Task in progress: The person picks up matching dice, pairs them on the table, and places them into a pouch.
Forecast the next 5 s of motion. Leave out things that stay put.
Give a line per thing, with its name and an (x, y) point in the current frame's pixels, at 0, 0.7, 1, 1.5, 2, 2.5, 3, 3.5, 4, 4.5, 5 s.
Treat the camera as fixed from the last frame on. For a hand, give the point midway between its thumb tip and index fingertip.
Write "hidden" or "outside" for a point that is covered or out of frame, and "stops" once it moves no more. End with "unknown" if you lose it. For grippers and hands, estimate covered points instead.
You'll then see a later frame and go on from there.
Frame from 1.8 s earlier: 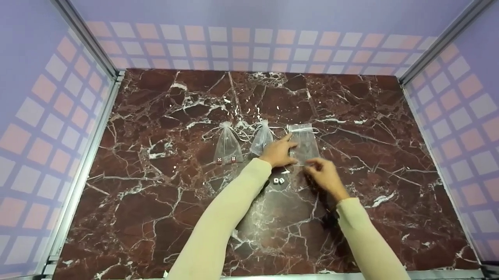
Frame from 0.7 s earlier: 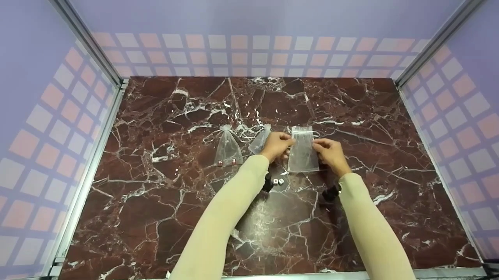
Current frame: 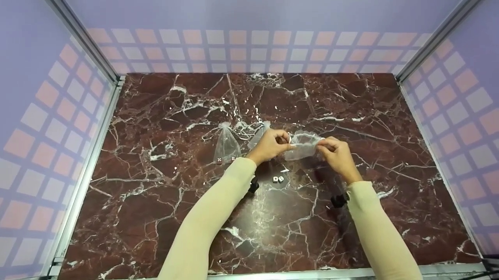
small white die: (281, 179) (281, 179) (281, 179) (281, 179) (281, 179) (281, 179) (284, 178) (296, 161) (315, 137) (311, 139) hidden
right hand: (314, 144) (312, 145) (312, 145) (316, 151) (283, 174) (277, 178) (279, 176) (292, 159) (310, 135) (310, 136) (306, 140)

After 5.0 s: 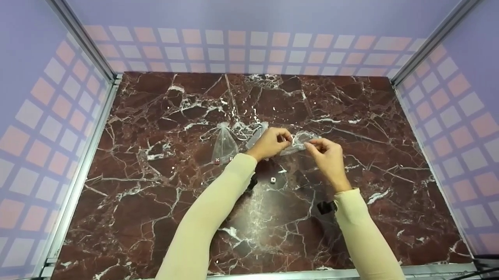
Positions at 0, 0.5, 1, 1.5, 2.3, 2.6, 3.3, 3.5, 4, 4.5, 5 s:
small white die: (273, 180) (273, 180) (273, 180) (273, 180) (273, 184) (272, 184) (290, 158) (300, 146) (303, 138) hidden hidden
right hand: (304, 141) (297, 146) (283, 161) (269, 178) (269, 182) (269, 182) (286, 157) (296, 145) (300, 137) (314, 132) (313, 142)

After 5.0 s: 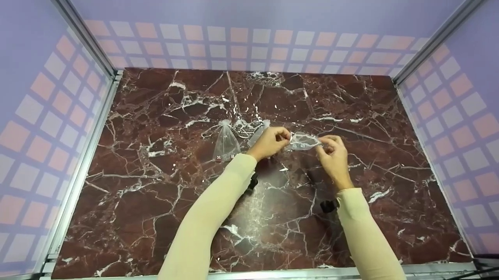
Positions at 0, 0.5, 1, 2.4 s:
left hand: (287, 138) (289, 131) (288, 132) (270, 133)
right hand: (315, 140) (314, 140) (317, 139) (332, 132)

